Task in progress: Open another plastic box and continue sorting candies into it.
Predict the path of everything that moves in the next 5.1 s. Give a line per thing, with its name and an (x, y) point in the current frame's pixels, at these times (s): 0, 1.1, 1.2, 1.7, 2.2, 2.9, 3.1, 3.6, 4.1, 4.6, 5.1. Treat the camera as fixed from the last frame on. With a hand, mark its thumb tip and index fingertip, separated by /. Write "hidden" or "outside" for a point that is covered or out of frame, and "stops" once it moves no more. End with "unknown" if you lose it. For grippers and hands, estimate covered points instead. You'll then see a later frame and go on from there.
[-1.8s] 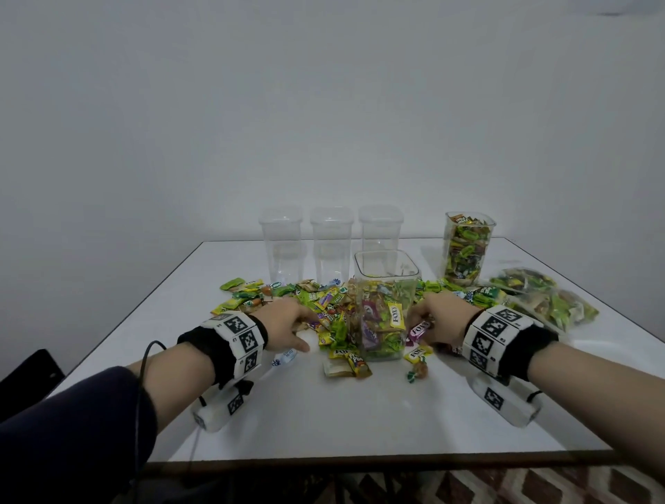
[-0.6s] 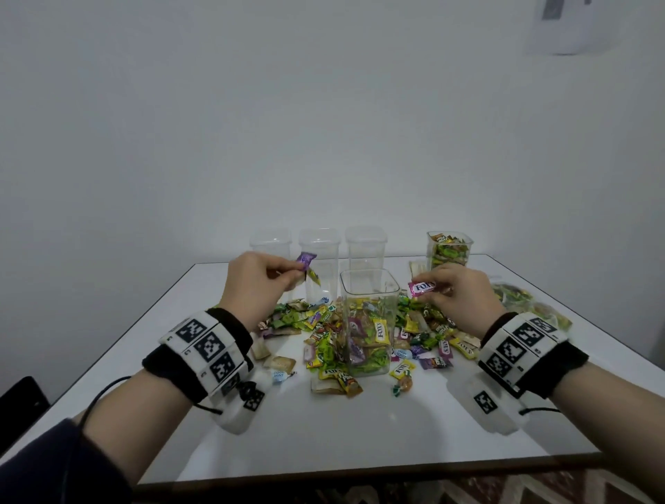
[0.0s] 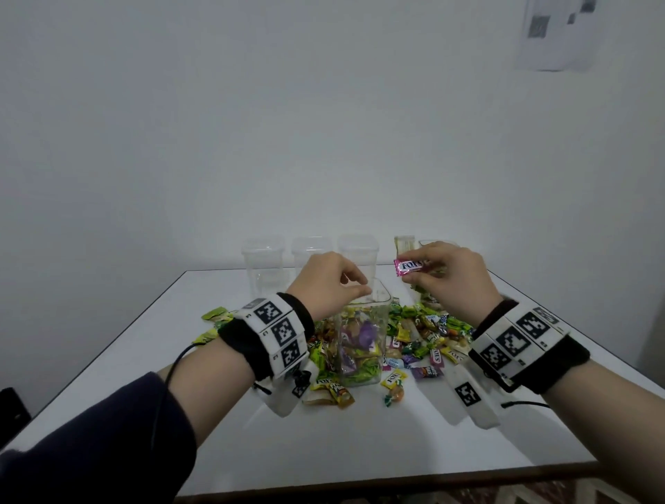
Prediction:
green and beige wrapped candies: hidden hidden hidden hidden hidden hidden (276, 335) (268, 334) (263, 313) (281, 267) (368, 259)
green and orange wrapped candies: hidden hidden hidden hidden hidden hidden hidden (414, 325) (418, 325) (422, 301) (412, 256)
left hand: (372, 286)/(367, 283) (362, 324)/(333, 277) (363, 325)/(332, 276) (298, 362)/(291, 311) (291, 415)/(276, 358) (287, 355)/(281, 319) (281, 356)/(283, 326) (274, 338)/(277, 332) (267, 310)/(270, 302) (277, 266)/(279, 256) (364, 259)/(362, 248)
right hand: (404, 275)/(397, 256) (367, 283)/(341, 287) (367, 279)/(347, 282) (421, 337)/(410, 324) (399, 397)/(404, 336) (406, 365)/(386, 345) (405, 358)/(392, 341) (411, 330)/(403, 331) (421, 334)/(406, 333) (433, 301)/(419, 296) (423, 256)/(410, 250)

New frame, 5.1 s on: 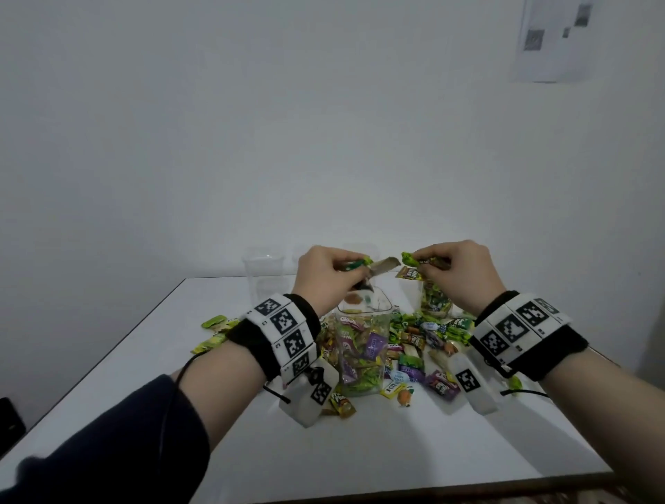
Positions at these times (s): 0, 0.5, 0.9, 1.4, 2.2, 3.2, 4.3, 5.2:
green and beige wrapped candies: (369, 267) (356, 289) (346, 306) (346, 306) (346, 306) (346, 306) (346, 306) hidden
green and orange wrapped candies: (412, 265) (415, 269) (386, 267) (370, 284) hidden hidden hidden hidden
purple and blue wrapped candies: hidden hidden hidden hidden hidden (262, 380) (251, 349) (364, 274)
orange and dark green wrapped candies: hidden hidden hidden hidden hidden (410, 369) (414, 332) (430, 282)
left hand: (365, 268)/(363, 257) (354, 298)/(365, 285) (366, 316)/(330, 272) (363, 323)/(337, 285) (304, 384)/(300, 329) (272, 392)/(281, 357) (260, 354)/(269, 348) (369, 279)/(372, 268)
right hand: (424, 265)/(410, 258) (425, 270)/(414, 262) (391, 266)/(383, 259) (353, 289)/(347, 282) (435, 358)/(421, 338) (405, 385)/(387, 352) (403, 339)/(394, 325) (412, 289)/(411, 274)

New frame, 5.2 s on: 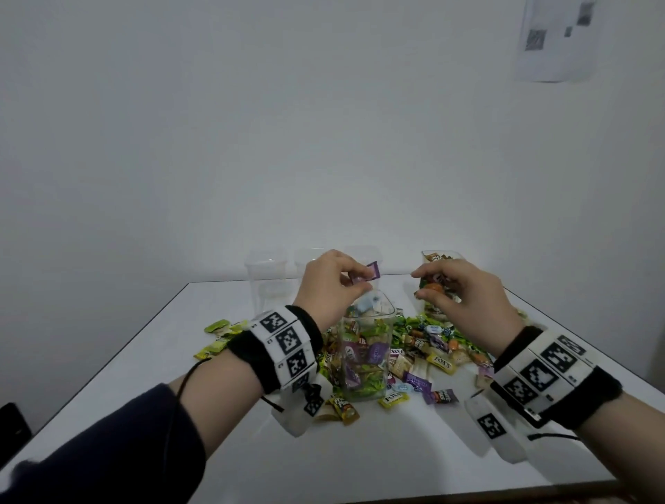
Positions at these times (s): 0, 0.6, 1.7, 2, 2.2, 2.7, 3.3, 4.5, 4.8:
purple and blue wrapped candies: (366, 279) (358, 311) hidden hidden hidden hidden hidden hidden hidden
orange and dark green wrapped candies: (432, 286) (395, 272) hidden hidden hidden hidden hidden hidden hidden
green and cream wrapped candies: hidden hidden hidden hidden hidden hidden (279, 352) (276, 308) (335, 262)
purple and tan wrapped candies: hidden hidden hidden hidden hidden hidden (407, 365) (427, 320) (422, 291)
left hand: (371, 283)/(374, 272) (377, 318)/(344, 281) (343, 338)/(318, 283) (282, 389)/(278, 342) (257, 442)/(268, 376) (275, 407)/(271, 358) (288, 381)/(286, 337) (281, 303)/(281, 292) (339, 255)/(340, 243)
right hand: (414, 293)/(413, 278) (385, 276)/(380, 262) (409, 287)/(402, 291) (435, 383)/(422, 368) (440, 438)/(417, 387) (411, 400)/(408, 347) (415, 375)/(397, 372) (420, 324)/(411, 315) (417, 288)/(410, 276)

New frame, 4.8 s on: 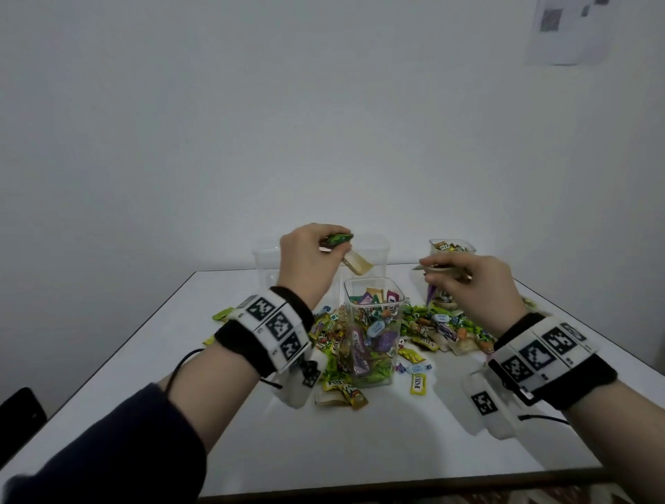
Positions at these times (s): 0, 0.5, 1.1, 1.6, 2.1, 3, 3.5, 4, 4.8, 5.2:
green and cream wrapped candies: (345, 248) (372, 292) (360, 297) hidden hidden hidden hidden hidden hidden hidden
purple and tan wrapped candies: (433, 277) (421, 260) (382, 282) (375, 291) (375, 291) hidden hidden hidden hidden hidden
cream wrapped candies: hidden hidden hidden hidden hidden hidden hidden (254, 349) (265, 322) (338, 277)
yellow wrapped candies: hidden hidden hidden hidden hidden hidden hidden (425, 343) (423, 314) (406, 264)
left hand: (348, 242)/(349, 230) (390, 276)/(382, 287) (383, 311)/(351, 268) (368, 285)/(361, 280) (366, 294)/(362, 285) (275, 376)/(277, 342) (257, 370)/(243, 331) (261, 371)/(270, 353) (276, 326)/(280, 317) (350, 278)/(348, 265)
right hand: (428, 275)/(421, 263) (415, 254)/(412, 241) (368, 283)/(359, 278) (390, 277)/(377, 267) (374, 297)/(369, 291) (448, 374)/(437, 350) (421, 367)/(425, 326) (425, 363)/(412, 351) (421, 314)/(414, 315) (414, 266)/(407, 263)

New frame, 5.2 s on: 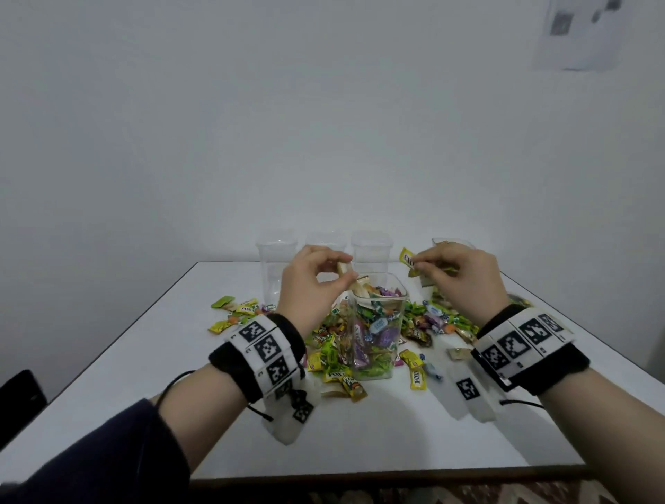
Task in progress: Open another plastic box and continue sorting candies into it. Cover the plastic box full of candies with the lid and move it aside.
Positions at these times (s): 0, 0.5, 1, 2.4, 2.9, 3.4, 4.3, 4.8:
clear plastic box of candies: (375, 326) (375, 326) (375, 326) (400, 275) (413, 242) (402, 248) (408, 270) (413, 279)
empty clear plastic box with lid: (371, 264) (371, 264) (371, 264) (371, 264) (371, 264) (364, 263) (370, 273) (375, 280)
cream wrapped candies: (343, 270) (368, 286) hidden hidden hidden hidden hidden hidden
yellow wrapped candies: (410, 260) (387, 282) (387, 292) hidden hidden hidden hidden hidden
left hand: (355, 272)/(353, 258) (357, 272)/(358, 254) (376, 285)/(375, 281) (408, 287)/(382, 236) (372, 256)/(379, 231) (362, 235)/(370, 233) (368, 251)/(376, 240) (368, 259)/(383, 237)
right hand: (418, 262)/(412, 259) (379, 266)/(368, 265) (389, 273)/(385, 269) (380, 241)/(377, 218) (393, 240)/(404, 208) (379, 250)/(391, 223) (387, 262)/(389, 232) (385, 266)/(384, 233)

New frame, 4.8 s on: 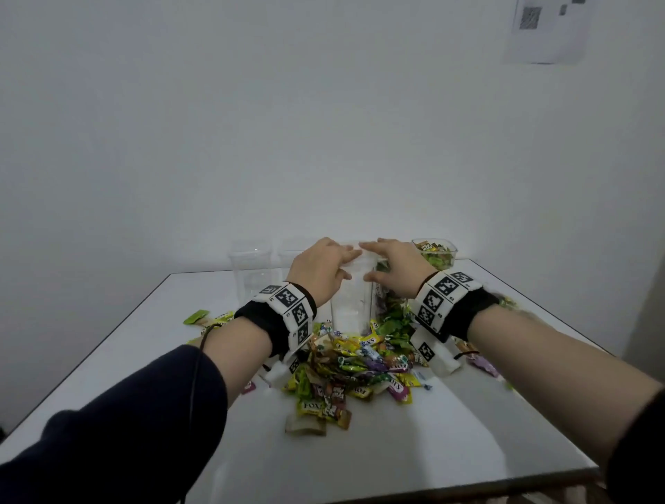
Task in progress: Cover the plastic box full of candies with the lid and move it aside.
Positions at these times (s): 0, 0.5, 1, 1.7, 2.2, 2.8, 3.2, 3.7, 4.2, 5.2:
empty clear plastic box with lid: (353, 289) (355, 322) (347, 422) (335, 379) (338, 378) (337, 378) (338, 377) (336, 378) (335, 378) (333, 385)
left hand: (345, 268)/(360, 244) (362, 281)/(329, 227) (346, 395)/(323, 314) (330, 340)/(326, 299) (337, 319)/(318, 289) (333, 323)/(319, 283) (337, 323)/(326, 291) (333, 322)/(321, 293) (335, 325)/(323, 294) (330, 329)/(309, 296)
right hand: (363, 274)/(361, 239) (378, 277)/(370, 251) (365, 340)/(350, 323) (343, 315)/(351, 308) (348, 313)/(355, 310) (345, 312)/(352, 309) (347, 312)/(352, 308) (357, 318)/(354, 304) (362, 324)/(341, 300) (352, 317)/(344, 308)

